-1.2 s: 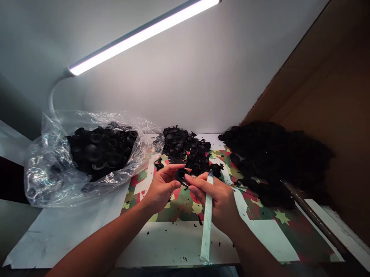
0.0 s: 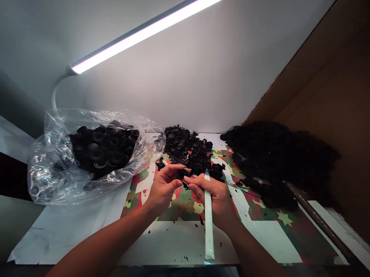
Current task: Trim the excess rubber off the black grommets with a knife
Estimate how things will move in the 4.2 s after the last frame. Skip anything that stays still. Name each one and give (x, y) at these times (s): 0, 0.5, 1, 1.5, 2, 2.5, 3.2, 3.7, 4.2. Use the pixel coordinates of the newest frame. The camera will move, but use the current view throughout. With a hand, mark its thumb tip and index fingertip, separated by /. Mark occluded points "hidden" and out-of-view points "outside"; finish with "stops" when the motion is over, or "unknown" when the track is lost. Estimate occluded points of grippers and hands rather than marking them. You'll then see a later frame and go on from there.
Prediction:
knife with long white handle: (208, 213) (205, 213) (203, 214) (201, 214) (202, 212) (202, 216) (196, 213) (198, 211) (197, 204)
left hand: (185, 181)/(182, 168) (184, 181)/(183, 169) (185, 182)/(182, 168) (185, 182)/(181, 169) (185, 182)/(182, 168) (186, 185)/(180, 170) (186, 182)/(178, 172) (187, 185)/(178, 172) (185, 183)/(184, 177)
right hand: (191, 185)/(184, 180) (190, 185)/(183, 179) (191, 186)/(184, 178) (189, 186)/(182, 178) (190, 184)/(184, 177) (190, 188)/(183, 178) (188, 185)/(180, 176) (190, 182)/(182, 175) (184, 183)/(185, 189)

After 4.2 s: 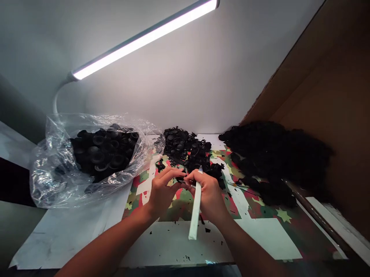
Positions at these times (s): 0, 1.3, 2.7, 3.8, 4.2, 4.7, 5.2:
knife with long white handle: (197, 202) (203, 201) (242, 202) (190, 182) (184, 181) (185, 184) (187, 187)
small metal snips: (187, 172) hidden (235, 192) (242, 197) stops
left hand: (185, 183)/(184, 177) (184, 181)/(179, 170) (184, 177)/(188, 171) (183, 175)/(183, 174) (182, 177)/(185, 177) (183, 174)/(180, 176) (179, 170)/(176, 173)
right hand: (183, 182)/(185, 189) (188, 177)/(181, 177) (237, 186)/(233, 185) (187, 169)/(185, 175) (187, 171)/(186, 172) (187, 170)/(187, 173) (187, 172)/(187, 176)

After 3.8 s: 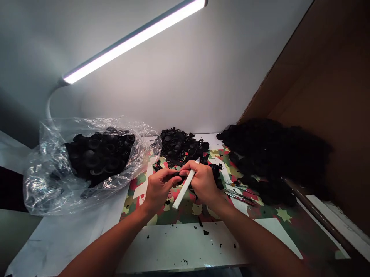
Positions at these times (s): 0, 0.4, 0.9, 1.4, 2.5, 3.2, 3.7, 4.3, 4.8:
knife with long white handle: (186, 184) (181, 183) (182, 186) (183, 190) (186, 188) (189, 180) (197, 196) (206, 188) (224, 186)
left hand: (180, 177)/(180, 176) (178, 179)/(181, 180) (179, 176)/(177, 178) (174, 173)/(172, 176) (175, 174)/(173, 175) (175, 180)/(173, 180) (175, 176)/(174, 174) (174, 176)/(175, 170) (174, 177)/(176, 176)
right hand: (183, 171)/(181, 177) (184, 173)/(183, 174) (184, 172)/(183, 175) (184, 174)/(183, 178) (177, 174)/(177, 176) (188, 166)/(186, 168) (177, 176)/(180, 182) (182, 171)/(184, 179) (194, 165)/(183, 164)

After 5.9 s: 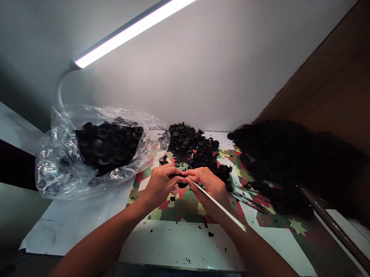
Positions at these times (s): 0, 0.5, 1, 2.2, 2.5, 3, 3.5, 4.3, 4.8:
knife with long white handle: (214, 202) (226, 185) (276, 185) (224, 180) (223, 184) (222, 182) (215, 179) (194, 177) (189, 173)
black rubber grommet: (182, 182) (179, 167) hidden hidden hidden hidden hidden hidden hidden
left hand: (185, 177)/(185, 180) (178, 168)/(180, 161) (109, 126)/(107, 127) (193, 168)/(189, 167) (197, 173)/(191, 168) (199, 173)/(193, 169) (198, 176)/(190, 171) (184, 166)/(186, 157) (184, 167)/(185, 164)
right hand: (189, 178)/(186, 185) (200, 168)/(199, 170) (249, 155)/(238, 155) (203, 168)/(205, 174) (202, 170)/(202, 176) (203, 170)/(204, 177) (207, 169)/(203, 172) (188, 167)/(182, 159) (187, 164)/(183, 166)

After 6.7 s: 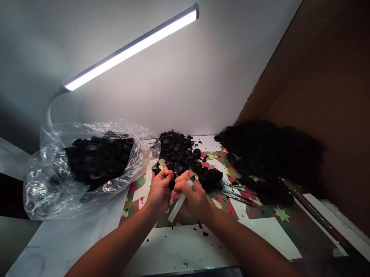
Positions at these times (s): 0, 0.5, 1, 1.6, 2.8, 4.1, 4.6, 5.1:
knife with long white handle: (182, 199) (187, 185) (185, 190) (200, 179) (198, 176) (191, 192) (196, 194) (195, 191)
black rubber grommet: (173, 182) (174, 172) (174, 176) (176, 180) (176, 187) (178, 171) (180, 176) (181, 177)
left hand: (175, 171)/(168, 177) (170, 172)/(165, 170) (177, 177)/(173, 175) (179, 182)/(174, 180) (180, 183)/(180, 181) (180, 175)/(179, 167) (183, 182)/(182, 172) (182, 179)/(180, 174)
right hand: (177, 192)/(174, 199) (182, 170)/(177, 168) (182, 176)/(176, 177) (191, 164)/(191, 170) (194, 165)/(193, 170) (185, 179)/(179, 179) (183, 176)/(183, 172) (184, 176)/(184, 173)

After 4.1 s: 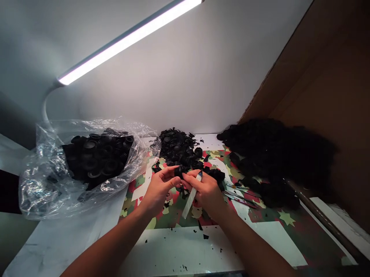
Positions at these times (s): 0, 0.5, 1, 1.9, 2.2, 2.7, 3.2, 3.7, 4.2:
knife with long white handle: (193, 195) (197, 197) (196, 193) (227, 170) (198, 196) (208, 181) (189, 201) (191, 202) (186, 196)
black rubber grommet: (179, 172) (180, 177) (181, 178) (180, 189) (181, 181) (181, 189) (179, 187) (175, 183) (177, 184)
left hand: (181, 177)/(179, 167) (184, 183)/(183, 173) (183, 180)/(181, 175) (185, 191)/(179, 189) (185, 185)/(178, 185) (185, 193)/(183, 191) (178, 191)/(182, 191) (174, 186)/(179, 185) (175, 186)/(179, 186)
right hand: (186, 180)/(180, 180) (184, 177)/(184, 173) (185, 177)/(185, 174) (207, 160)/(209, 167) (185, 178)/(183, 177) (192, 170)/(195, 177) (189, 187)/(188, 189) (183, 184)/(178, 184) (188, 182)/(183, 186)

